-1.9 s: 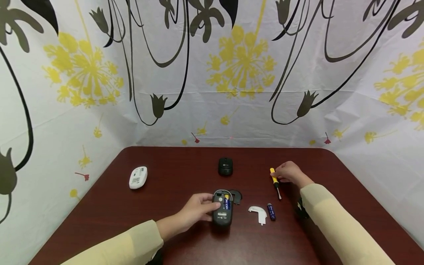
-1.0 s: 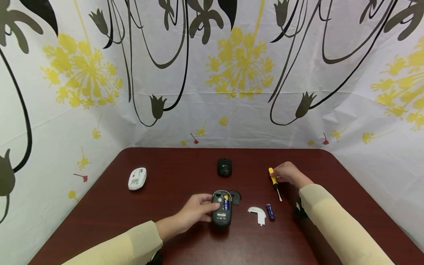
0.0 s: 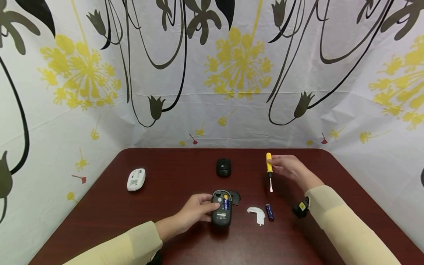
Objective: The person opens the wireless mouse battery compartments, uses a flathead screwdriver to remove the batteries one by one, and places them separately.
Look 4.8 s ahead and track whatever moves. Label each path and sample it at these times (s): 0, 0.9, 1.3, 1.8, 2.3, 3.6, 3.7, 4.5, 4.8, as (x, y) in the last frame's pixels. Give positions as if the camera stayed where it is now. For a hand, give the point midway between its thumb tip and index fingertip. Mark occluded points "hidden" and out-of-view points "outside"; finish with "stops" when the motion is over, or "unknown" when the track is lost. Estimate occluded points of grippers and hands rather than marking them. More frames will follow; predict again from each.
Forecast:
yellow-handled flathead screwdriver: (270, 170) (251, 171) (246, 169) (237, 173) (231, 180) (231, 180) (234, 177) (235, 179) (235, 181)
right hand: (272, 159) (256, 159) (251, 158) (243, 162) (236, 174) (235, 170) (237, 166) (240, 169) (240, 171)

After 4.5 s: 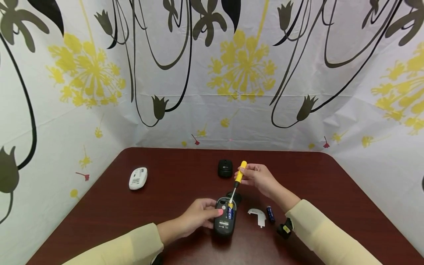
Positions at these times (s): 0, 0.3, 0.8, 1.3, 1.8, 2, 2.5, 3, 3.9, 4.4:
right hand: (242, 170) (243, 172) (243, 173) (243, 174) (242, 176) (243, 177) (243, 180) (244, 166) (234, 177) (240, 166)

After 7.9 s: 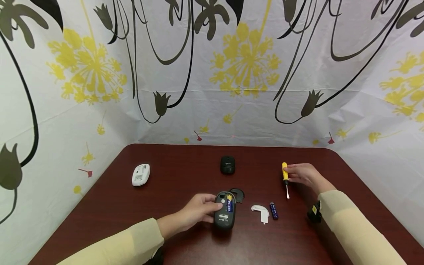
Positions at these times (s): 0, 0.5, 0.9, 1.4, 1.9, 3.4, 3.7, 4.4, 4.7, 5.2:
right hand: (289, 168) (289, 175) (289, 176) (290, 177) (290, 177) (271, 169) (258, 174) (240, 191) (238, 198) (237, 202)

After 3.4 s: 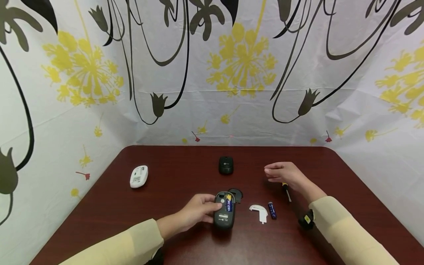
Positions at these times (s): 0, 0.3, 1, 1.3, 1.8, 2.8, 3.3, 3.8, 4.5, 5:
blue and yellow AA battery: (229, 202) (229, 203) (230, 205) (231, 206) (231, 208) (232, 201) (245, 171) (254, 170) (256, 176) (256, 180)
right hand: (269, 169) (255, 174) (238, 191) (236, 198) (235, 202) (236, 194) (249, 167) (257, 164) (261, 172) (259, 176)

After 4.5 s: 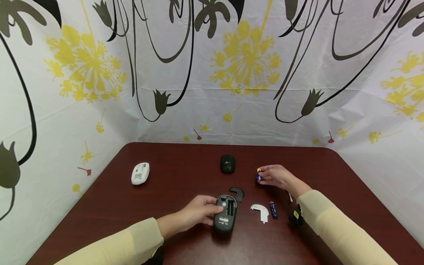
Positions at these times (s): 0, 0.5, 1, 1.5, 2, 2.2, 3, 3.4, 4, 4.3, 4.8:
large dark gray wireless mouse: (225, 214) (225, 214) (225, 213) (224, 212) (215, 200) (209, 191) (202, 197) (202, 199) stops

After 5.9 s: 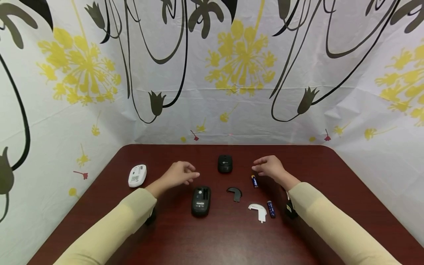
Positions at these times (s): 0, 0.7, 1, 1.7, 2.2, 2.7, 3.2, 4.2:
left hand: (201, 173) (216, 162) (216, 164) (223, 166) (224, 166) (224, 167) (224, 164) (224, 160)
right hand: (258, 165) (239, 163) (235, 165) (235, 167) (233, 168) (233, 167) (234, 164) (232, 160)

